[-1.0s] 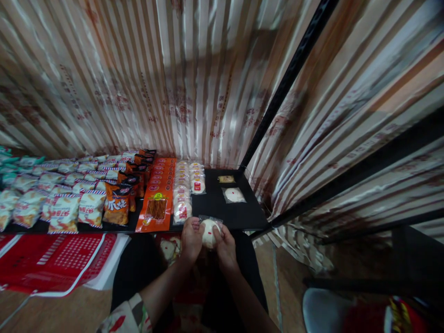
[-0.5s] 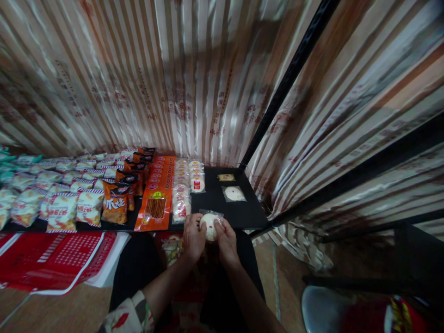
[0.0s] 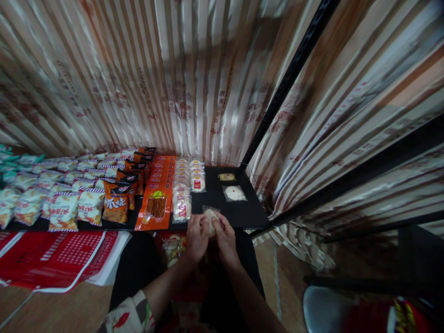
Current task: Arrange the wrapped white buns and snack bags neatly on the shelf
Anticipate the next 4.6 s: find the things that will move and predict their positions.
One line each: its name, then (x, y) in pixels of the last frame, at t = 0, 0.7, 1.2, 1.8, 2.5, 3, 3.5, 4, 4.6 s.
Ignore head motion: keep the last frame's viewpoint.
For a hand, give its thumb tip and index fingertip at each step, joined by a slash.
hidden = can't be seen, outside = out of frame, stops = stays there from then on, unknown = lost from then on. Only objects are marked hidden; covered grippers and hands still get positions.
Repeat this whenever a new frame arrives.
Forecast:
wrapped white bun with red label: (210, 222) (204, 216) (205, 217) (209, 207) (203, 194) (199, 190) stops
left hand: (204, 220)/(207, 220) (206, 221)/(207, 217) (205, 216)/(205, 214) (205, 219)/(200, 205) (208, 211)/(204, 198) (205, 203)/(202, 195) (205, 201)/(203, 194) (208, 201)/(203, 193) (211, 221)/(212, 210)
right hand: (214, 218)/(213, 213) (213, 218)/(209, 212) (210, 217)/(211, 213) (214, 208)/(216, 207) (208, 194)/(208, 194) (205, 190)/(205, 189) (204, 190)/(204, 188) (204, 190)/(205, 187) (214, 205)/(211, 200)

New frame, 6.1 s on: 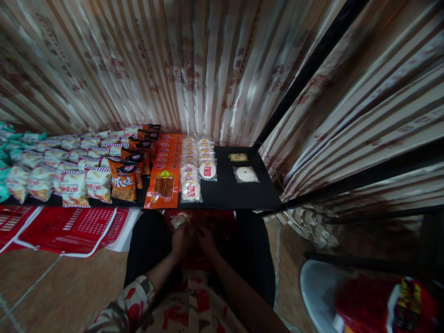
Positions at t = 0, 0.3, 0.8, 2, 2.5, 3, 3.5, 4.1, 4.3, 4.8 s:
wrapped white bun with red label: hidden hidden hidden (204, 227) (205, 228) (206, 226) (213, 219) (215, 206) (216, 200) (216, 190)
left hand: (189, 230)/(189, 229) (186, 225)/(188, 228) (193, 225)/(193, 218) (197, 225)/(203, 232) (204, 236)/(201, 232) (198, 229)/(199, 231) (204, 219)/(205, 223) (206, 207)/(206, 199) (208, 206)/(206, 194) (214, 207)/(211, 190)

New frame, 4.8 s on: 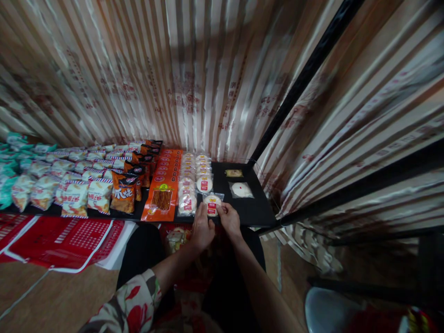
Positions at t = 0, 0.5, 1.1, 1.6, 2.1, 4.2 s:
wrapped white bun with red label: (212, 204) (209, 196) (205, 190) stops
left hand: (209, 221)/(207, 205) (211, 219)/(210, 200) (209, 215)/(209, 198) (211, 216)/(210, 199) (213, 230)/(214, 216) (180, 241)/(186, 238)
right hand: (218, 206)/(218, 206) (215, 197)/(214, 198) (211, 192)/(211, 193) (211, 193)/(212, 192) (217, 212)/(213, 205) (188, 240)/(183, 240)

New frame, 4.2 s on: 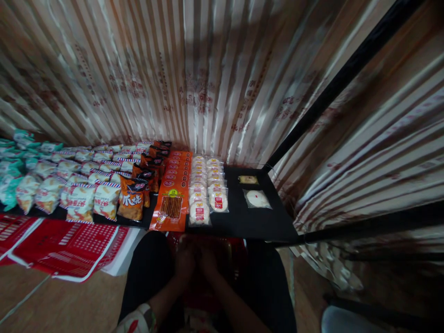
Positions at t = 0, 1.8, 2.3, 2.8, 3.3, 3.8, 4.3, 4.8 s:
wrapped white bun with red label: hidden (218, 244) (224, 223) (221, 209) (220, 209) (217, 195) (224, 207) (224, 207)
left hand: (190, 252)/(195, 249) (210, 246)/(212, 249) (216, 236)/(213, 219) (216, 235)/(222, 220) (217, 232)/(221, 218) (185, 203)/(186, 194) (182, 194)/(180, 184) (183, 195)/(179, 184)
right hand: (198, 251)/(192, 250) (223, 250)/(222, 243) (232, 225)/(236, 214) (229, 211)/(232, 202) (226, 209)/(230, 202) (215, 199)/(218, 185) (173, 178)/(169, 168) (168, 170)/(167, 164)

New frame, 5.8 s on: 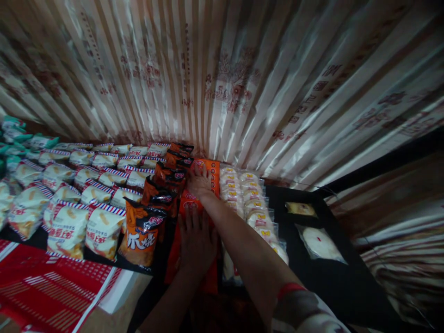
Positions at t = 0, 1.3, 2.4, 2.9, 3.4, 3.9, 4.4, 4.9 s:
wrapped white bun with red label: (276, 253) (276, 253) (276, 253) (272, 263) (263, 253) (260, 252) (262, 257) (256, 253)
left hand: (214, 229)/(205, 210) (212, 229)/(205, 210) (213, 231)/(209, 214) (285, 316)/(288, 288) (284, 318)/(284, 290) (276, 311)/(277, 285) (280, 297)/(287, 274) (268, 284)/(272, 261)
right hand: (188, 178)/(188, 170) (238, 281)/(224, 269) outside outside/(303, 328) (314, 314)/(293, 280) (309, 302)/(287, 270) (298, 241)/(287, 221) (277, 232)/(267, 214)

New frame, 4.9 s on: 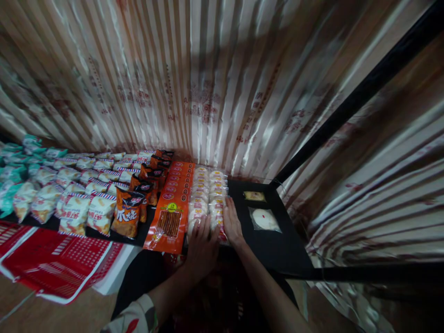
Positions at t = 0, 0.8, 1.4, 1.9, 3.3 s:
left hand: (217, 242)/(219, 226) (228, 239)/(225, 218) (227, 240)/(224, 219) unknown
right hand: (226, 208)/(226, 199) (220, 185)/(222, 179) (220, 186)/(221, 180) (219, 186)/(221, 179) (224, 194)/(224, 185)

